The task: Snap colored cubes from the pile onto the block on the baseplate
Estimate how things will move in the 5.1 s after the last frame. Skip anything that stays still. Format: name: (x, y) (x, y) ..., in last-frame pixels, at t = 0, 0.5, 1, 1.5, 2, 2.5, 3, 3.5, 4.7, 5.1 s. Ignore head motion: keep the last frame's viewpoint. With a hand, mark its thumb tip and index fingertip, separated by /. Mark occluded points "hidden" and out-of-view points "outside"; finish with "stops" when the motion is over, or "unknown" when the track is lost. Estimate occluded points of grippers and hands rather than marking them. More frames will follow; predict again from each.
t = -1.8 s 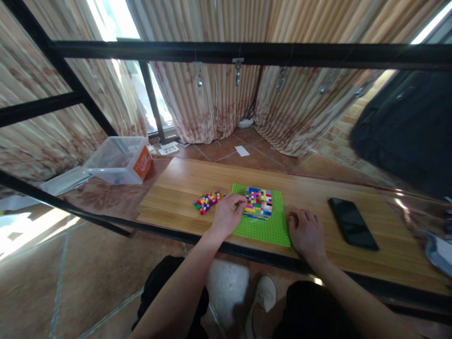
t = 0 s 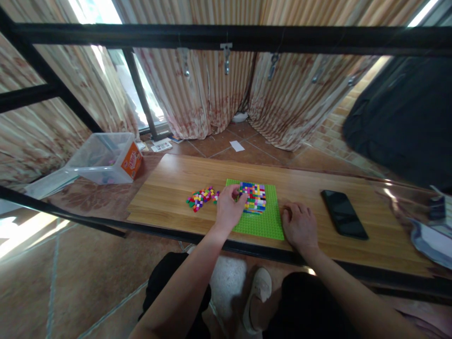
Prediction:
small colored cube: hidden hidden hidden hidden hidden (232, 196) (244, 193) (243, 185) hidden hidden
left hand: (245, 194)/(242, 188) (242, 193)/(240, 189) (208, 200)/(214, 195) (215, 203)/(219, 200) (212, 206)/(218, 199) (228, 199)/(234, 199) (240, 198)/(249, 194) (238, 199)/(246, 182) (244, 192)/(240, 189) (218, 200)/(221, 195)

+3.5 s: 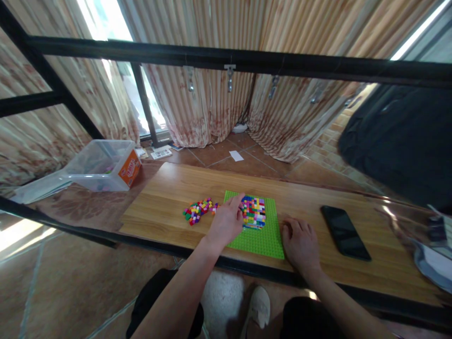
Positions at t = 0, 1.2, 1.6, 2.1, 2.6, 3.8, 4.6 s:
left hand: (238, 213)/(246, 196) (243, 206)/(239, 202) (217, 213)/(219, 207) (215, 215)/(218, 210) (219, 210)/(222, 214) (219, 211)/(223, 211) (212, 217)/(213, 210)

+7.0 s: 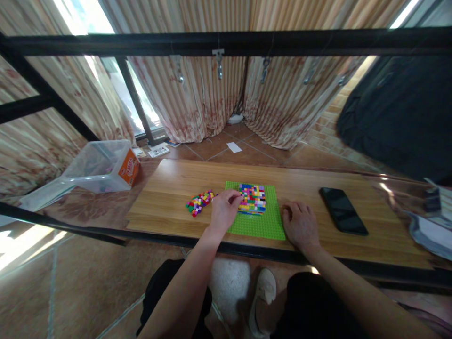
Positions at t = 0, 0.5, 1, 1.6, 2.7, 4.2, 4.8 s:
left hand: (242, 197)/(243, 200) (237, 197)/(242, 197) (239, 197)/(241, 195) (234, 194)/(239, 195) (213, 202)/(215, 203) (243, 201)/(245, 193) (244, 202)/(248, 202)

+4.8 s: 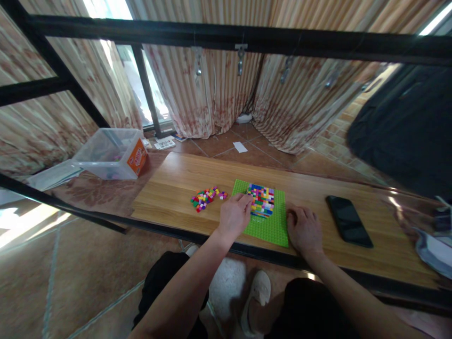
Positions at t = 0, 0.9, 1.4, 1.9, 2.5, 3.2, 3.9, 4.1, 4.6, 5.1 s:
small colored cube: hidden hidden hidden hidden (231, 196) (248, 193) (247, 192) (248, 192) (249, 192) hidden
left hand: (250, 202)/(253, 202) (249, 205)/(254, 203) (222, 203)/(228, 198) (220, 199)/(222, 197) (230, 198)/(233, 200) (246, 200)/(253, 191) (246, 196)/(249, 189) (248, 196)/(250, 189) (249, 197)/(249, 190) (246, 206)/(247, 204)

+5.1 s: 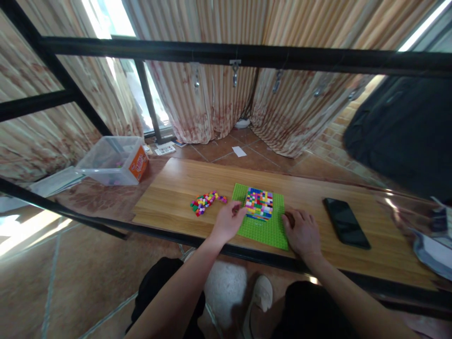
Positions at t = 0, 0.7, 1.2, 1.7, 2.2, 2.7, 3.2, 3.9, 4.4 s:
small colored cube: hidden hidden hidden hidden (240, 202) (245, 207) (249, 207) (247, 208) hidden
left hand: (245, 209)/(245, 208) (239, 222)/(244, 213) (226, 202)/(228, 201) (219, 201)/(222, 204) (236, 207)/(242, 205) (243, 210)/(249, 211) (247, 208)/(251, 210) (248, 213)/(253, 212) (246, 216)/(252, 211)
right hand: (284, 216)/(286, 214) (279, 213)/(281, 209) (276, 213)/(280, 208) stops

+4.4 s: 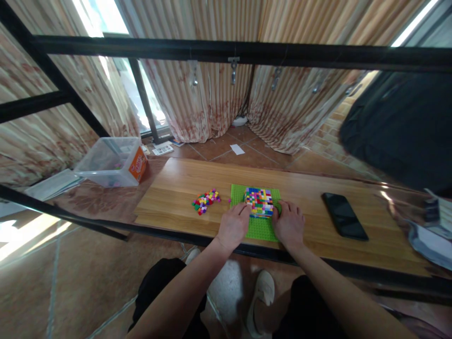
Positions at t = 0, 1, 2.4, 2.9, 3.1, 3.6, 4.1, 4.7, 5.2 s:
left hand: (248, 213)/(253, 208) (229, 202)/(232, 203) (254, 208)/(255, 208) (252, 207)/(254, 207) (251, 207)/(253, 204) (252, 209)/(247, 203) (229, 202)/(230, 197) (219, 200)/(222, 200) (223, 204)/(229, 203)

